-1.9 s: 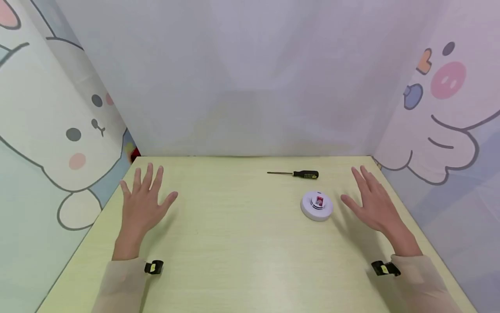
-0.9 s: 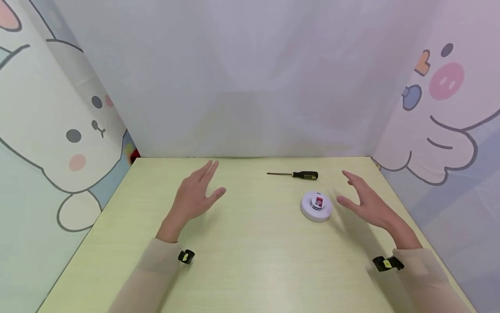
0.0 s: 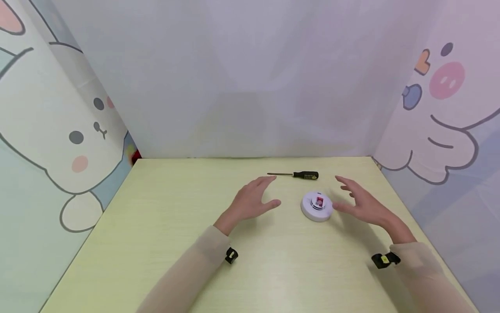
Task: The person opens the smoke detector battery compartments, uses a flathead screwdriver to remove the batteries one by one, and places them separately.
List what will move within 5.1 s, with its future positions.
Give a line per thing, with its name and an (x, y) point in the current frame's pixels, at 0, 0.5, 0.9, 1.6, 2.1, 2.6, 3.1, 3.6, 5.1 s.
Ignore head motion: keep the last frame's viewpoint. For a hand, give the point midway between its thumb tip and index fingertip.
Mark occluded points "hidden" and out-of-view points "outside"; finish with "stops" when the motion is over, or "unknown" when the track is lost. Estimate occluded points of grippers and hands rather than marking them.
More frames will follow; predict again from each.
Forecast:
round white smoke detector: (317, 207) (317, 207) (317, 207) (317, 207) (317, 206) (312, 204) (294, 201) (276, 201) (256, 205)
left hand: (278, 190) (297, 198) (304, 204) (309, 206) (311, 206) (305, 204) (287, 201) (268, 202) (248, 206)
right hand: (338, 192) (335, 198) (332, 204) (328, 209) (326, 209) (320, 208) (303, 205) (284, 204) (263, 209)

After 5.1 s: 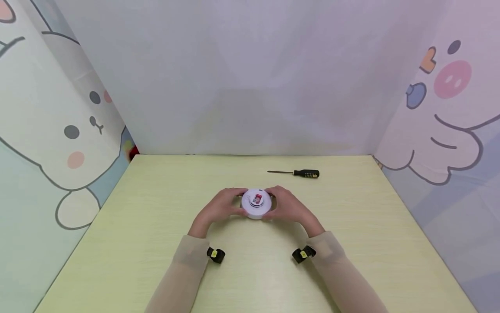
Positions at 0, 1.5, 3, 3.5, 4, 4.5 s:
round white smoke detector: (256, 203) (256, 206) (256, 203) (255, 198) (254, 192) (253, 191)
left hand: (248, 205) (246, 207) (247, 205) (246, 200) (245, 195) (244, 191)
right hand: (263, 208) (266, 206) (264, 207) (264, 202) (264, 195) (263, 192)

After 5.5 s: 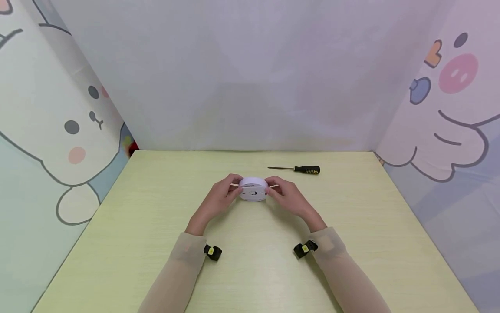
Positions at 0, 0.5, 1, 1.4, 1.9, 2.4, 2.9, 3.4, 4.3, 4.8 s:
left hand: (243, 187) (243, 185) (244, 186) (244, 187) (245, 191) (245, 192) (245, 191) (248, 194) (251, 199) (250, 200)

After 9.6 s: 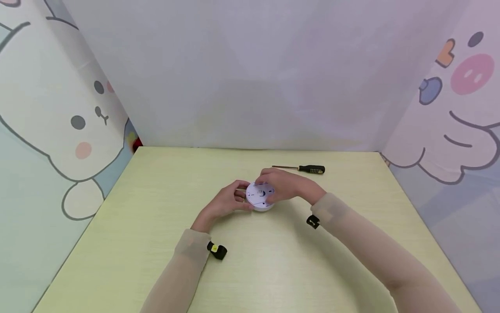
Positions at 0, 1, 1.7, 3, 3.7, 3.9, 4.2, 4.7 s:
white plastic cover plate: (262, 194) (262, 193) (281, 180) (331, 187) stops
right hand: (261, 195) (260, 196) (282, 182) (335, 190) (335, 192) (334, 191) (333, 188) (325, 174)

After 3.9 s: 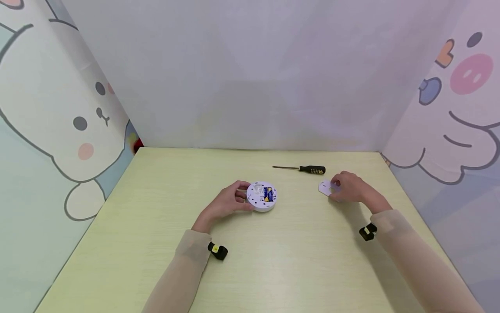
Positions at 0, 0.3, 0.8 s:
right hand: (334, 192) (333, 188) (325, 174)

